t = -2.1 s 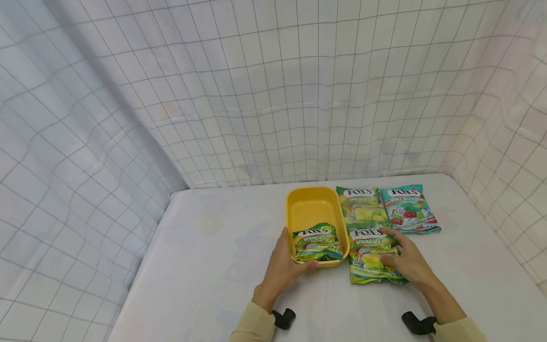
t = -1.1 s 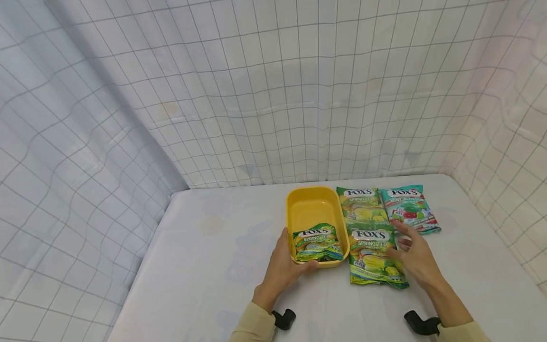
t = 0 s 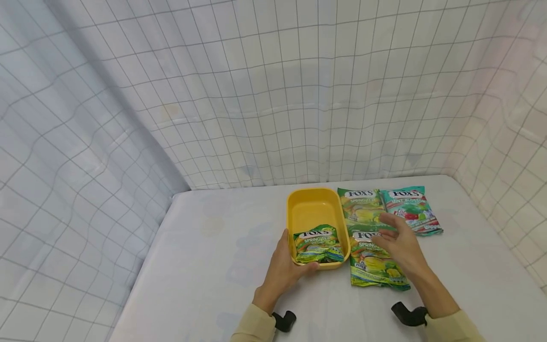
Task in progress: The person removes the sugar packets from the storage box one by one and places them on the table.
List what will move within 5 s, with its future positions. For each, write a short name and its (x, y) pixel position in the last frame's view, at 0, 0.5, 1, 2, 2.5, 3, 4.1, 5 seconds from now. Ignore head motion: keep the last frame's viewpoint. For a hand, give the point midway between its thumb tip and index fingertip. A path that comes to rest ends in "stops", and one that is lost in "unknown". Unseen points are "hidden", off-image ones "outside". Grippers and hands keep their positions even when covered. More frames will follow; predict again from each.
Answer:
right hand: (367, 223) (356, 220) (347, 219) (332, 217) (320, 219) (311, 227) stops

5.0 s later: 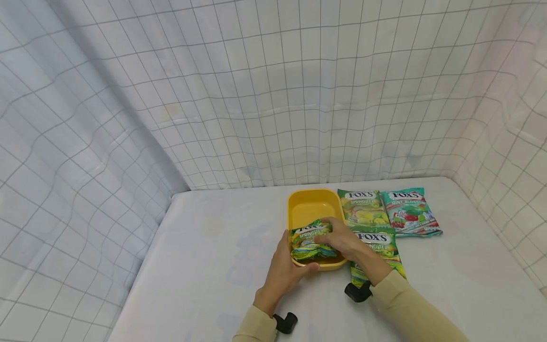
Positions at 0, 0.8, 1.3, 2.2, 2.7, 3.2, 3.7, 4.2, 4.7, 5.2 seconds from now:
green Fox's candy packet: (314, 243) (314, 239) (316, 233) (330, 225) (347, 224) (366, 224) (388, 227) (406, 230) (419, 235) (426, 246)
right hand: (308, 229) (304, 232) (306, 229) (325, 218) (341, 216) (361, 215) (379, 218) (396, 222) (410, 228) (419, 238)

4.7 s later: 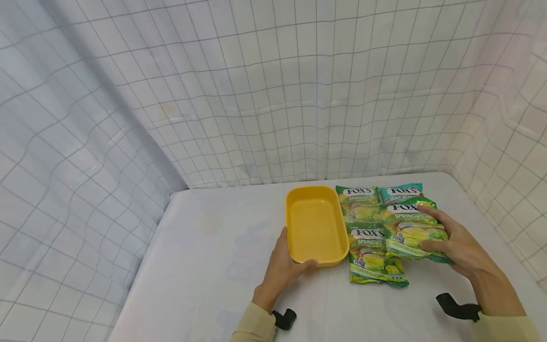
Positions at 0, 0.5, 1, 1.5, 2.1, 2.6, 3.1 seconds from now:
green Fox's candy packet: (416, 231) (424, 242) (426, 251) (428, 255) stops
right hand: (407, 224) (417, 234) (419, 244) (421, 247) (422, 241) (425, 238) (418, 234)

